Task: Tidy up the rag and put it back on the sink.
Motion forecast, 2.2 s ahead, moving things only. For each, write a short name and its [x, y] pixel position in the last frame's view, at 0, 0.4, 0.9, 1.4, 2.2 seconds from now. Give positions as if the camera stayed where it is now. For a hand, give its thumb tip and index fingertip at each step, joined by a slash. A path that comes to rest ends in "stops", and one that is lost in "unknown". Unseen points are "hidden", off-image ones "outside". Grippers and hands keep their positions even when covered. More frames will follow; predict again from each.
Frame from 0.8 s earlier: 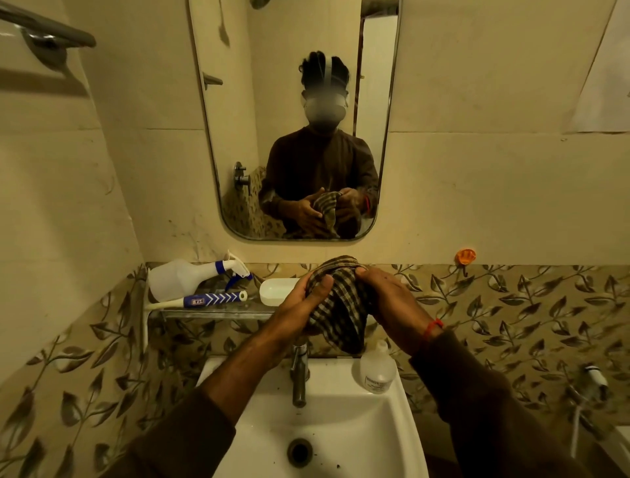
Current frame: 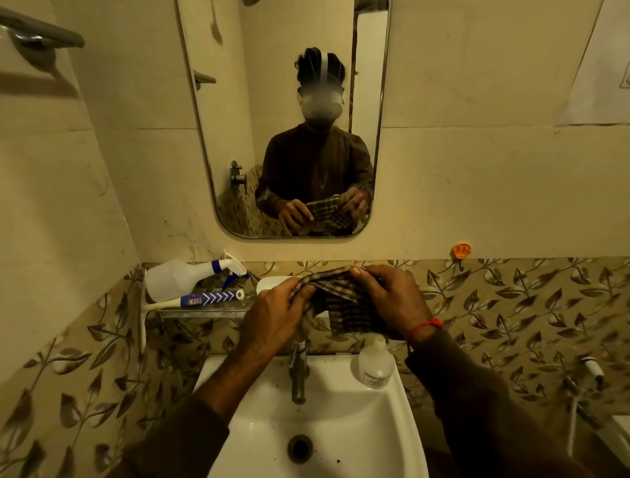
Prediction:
dark checkered rag: [340, 299] [346, 328] [330, 324] [364, 313] [348, 283]
left hand: [311, 281]/[311, 285] [318, 285]/[354, 306] [317, 292]/[340, 297] [344, 301]/[338, 284] [333, 286]/[340, 271]
right hand: [356, 267]/[351, 281] [334, 278]/[326, 287] [338, 304]/[339, 288] [374, 294]/[373, 284] [355, 300]/[349, 293]

